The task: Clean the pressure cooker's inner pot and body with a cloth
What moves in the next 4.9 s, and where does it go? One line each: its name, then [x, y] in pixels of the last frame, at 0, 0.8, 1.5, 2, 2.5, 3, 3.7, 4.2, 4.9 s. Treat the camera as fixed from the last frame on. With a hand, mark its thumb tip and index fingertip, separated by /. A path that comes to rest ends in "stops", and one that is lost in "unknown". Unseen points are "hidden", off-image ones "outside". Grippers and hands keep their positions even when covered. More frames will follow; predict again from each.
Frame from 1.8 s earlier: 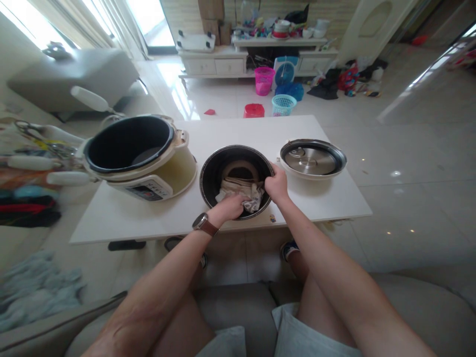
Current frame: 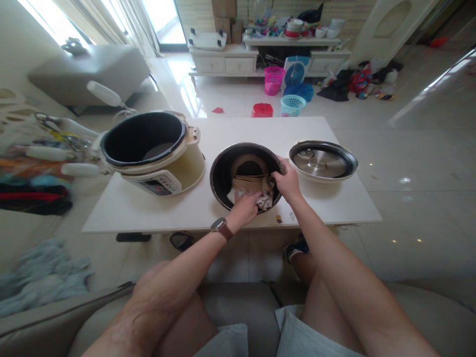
beige patterned cloth: [251, 192] [242, 173] [252, 194] [250, 181] [249, 194] [250, 193] [236, 165] [252, 190] [248, 192]
left hand: [252, 205]/[263, 197] [231, 179]/[236, 169] [252, 204]/[265, 202] [246, 183]/[252, 174] [249, 206]/[260, 205] [249, 204]/[260, 200] [229, 176]/[233, 157] [253, 199]/[269, 197] [245, 204]/[260, 199]

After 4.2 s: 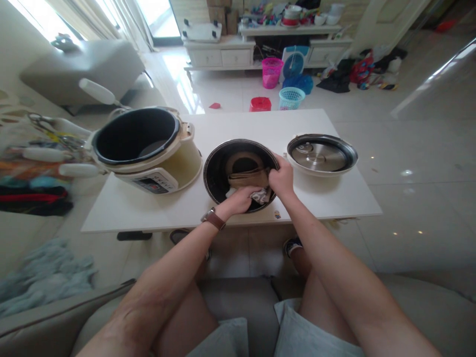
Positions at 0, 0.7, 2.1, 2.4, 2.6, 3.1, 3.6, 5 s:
left hand: [251, 195]/[267, 192] [243, 200]/[258, 195] unknown
right hand: [270, 170]/[262, 152] [268, 162]/[268, 143] [264, 172]/[255, 152] [268, 171]/[260, 151] [274, 167]/[266, 147] [272, 166]/[270, 149] [269, 167]/[260, 151] [270, 171]/[262, 154]

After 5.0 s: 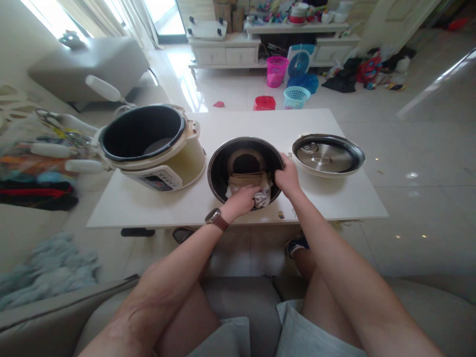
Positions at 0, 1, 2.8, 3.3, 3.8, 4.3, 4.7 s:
left hand: [251, 199]/[264, 191] [252, 200]/[268, 195] [249, 201]/[261, 195] [237, 184]/[249, 179] [249, 195]/[265, 186] unknown

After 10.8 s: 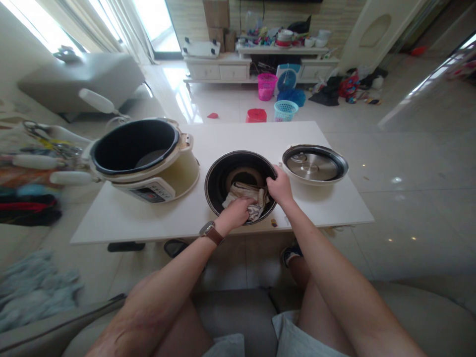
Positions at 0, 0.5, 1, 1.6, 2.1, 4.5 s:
beige patterned cloth: [245, 199] [245, 199] [245, 200] [246, 200] [245, 200] [245, 189]
left hand: [245, 210]/[258, 203] [245, 210]/[258, 203] [245, 210]/[258, 203] [245, 211]/[258, 204] [244, 210]/[258, 202] [230, 176]/[238, 177]
right hand: [268, 179]/[262, 169] [268, 179]/[262, 169] [268, 179]/[262, 170] [268, 179]/[262, 169] [266, 181]/[262, 167] [268, 167]/[252, 178]

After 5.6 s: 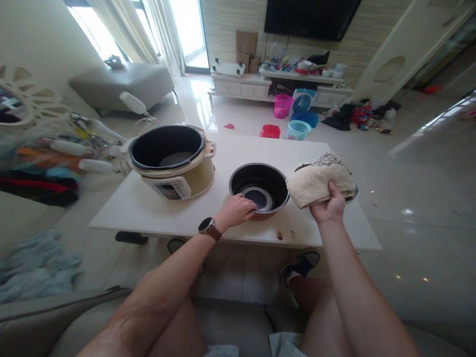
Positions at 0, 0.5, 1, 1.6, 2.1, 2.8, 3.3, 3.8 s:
black and bronze inner pot: [259, 190] [263, 194] [254, 194] stops
beige patterned cloth: [320, 181] [288, 178] [284, 178] [266, 183] [282, 174] [269, 184] [273, 179] [287, 174]
left hand: [253, 212]/[250, 216] [247, 180]/[237, 192] [242, 175]/[224, 189] [241, 173]/[225, 189] [231, 179]/[219, 194] [246, 175]/[229, 190] [241, 178]/[225, 192] [241, 178]/[226, 190]
right hand: [329, 181]/[328, 174] [286, 193]/[285, 185] [279, 194]/[278, 184] [266, 201]/[261, 187] [277, 186]/[276, 181] [267, 202]/[264, 189] [274, 193]/[273, 178] [281, 185]/[279, 183]

